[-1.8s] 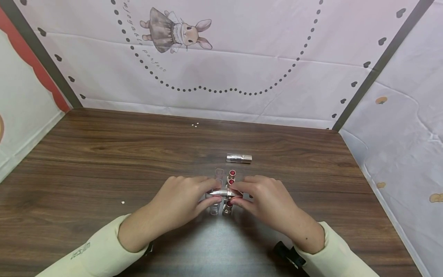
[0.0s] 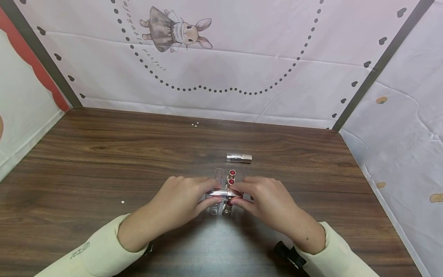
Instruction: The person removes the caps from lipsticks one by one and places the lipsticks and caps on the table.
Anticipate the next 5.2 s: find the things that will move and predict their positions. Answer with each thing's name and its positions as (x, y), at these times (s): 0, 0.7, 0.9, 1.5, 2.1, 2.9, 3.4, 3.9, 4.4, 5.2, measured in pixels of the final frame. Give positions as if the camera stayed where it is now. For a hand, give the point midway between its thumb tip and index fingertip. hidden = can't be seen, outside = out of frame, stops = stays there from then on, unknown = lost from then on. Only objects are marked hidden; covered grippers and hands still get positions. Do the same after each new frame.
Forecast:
red lipstick in metallic tube: (229, 193) (229, 193) (229, 194) (232, 189) (236, 187) (244, 168) (240, 166) (236, 167) (233, 166) (232, 165)
clear plastic lipstick cap: (216, 193) (216, 193) (216, 194) (213, 189) (211, 187) (202, 166) (212, 160) (219, 163) stops
left hand: (214, 194) (214, 195) (214, 196) (209, 192) (208, 188) (200, 167) (205, 163) (207, 167) stops
right hand: (221, 196) (222, 196) (222, 197) (226, 193) (229, 190) (236, 173) (231, 171) (227, 172) (224, 172) (233, 164)

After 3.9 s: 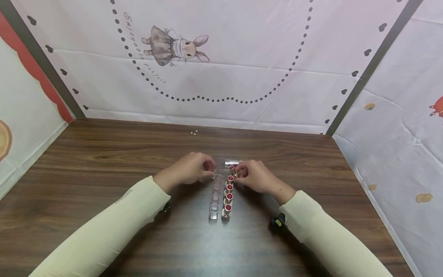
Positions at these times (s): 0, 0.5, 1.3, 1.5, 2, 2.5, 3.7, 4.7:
red lipstick in metallic tube: (238, 163) (238, 163) (238, 163) (239, 163) (238, 163) (239, 162) (241, 173) (231, 193)
clear plastic lipstick cap: (230, 163) (230, 163) (230, 163) (230, 162) (231, 163) (231, 162) (231, 170) (219, 191)
left hand: (206, 172) (208, 174) (208, 175) (207, 175) (205, 176) (204, 175) (199, 174) (212, 189)
right hand: (225, 177) (223, 177) (231, 169) (236, 164) (233, 163) (233, 164) (233, 177) (224, 196)

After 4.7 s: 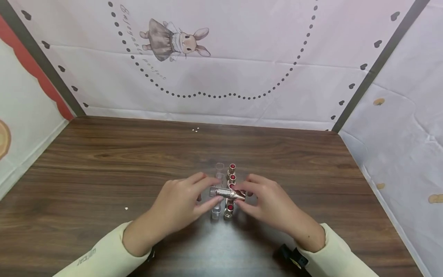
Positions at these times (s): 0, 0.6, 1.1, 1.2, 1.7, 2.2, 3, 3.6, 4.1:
red lipstick in metallic tube: (233, 195) (230, 201) stops
clear plastic lipstick cap: (220, 192) (218, 200) stops
left hand: (213, 190) (215, 199) stops
right hand: (225, 196) (221, 202) stops

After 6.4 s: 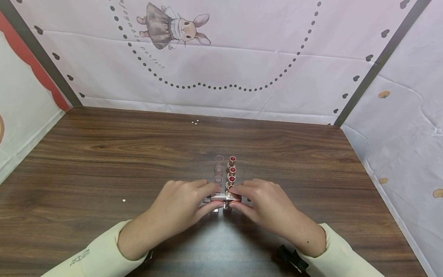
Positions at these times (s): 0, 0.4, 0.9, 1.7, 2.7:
red lipstick in metallic tube: (229, 197) (230, 195) (232, 196) (236, 198) (234, 214)
clear plastic lipstick cap: (216, 197) (215, 195) (214, 197) (210, 199) (205, 213)
left hand: (213, 198) (211, 195) (212, 196) (209, 197) (203, 211)
right hand: (220, 199) (223, 197) (223, 198) (230, 199) (225, 217)

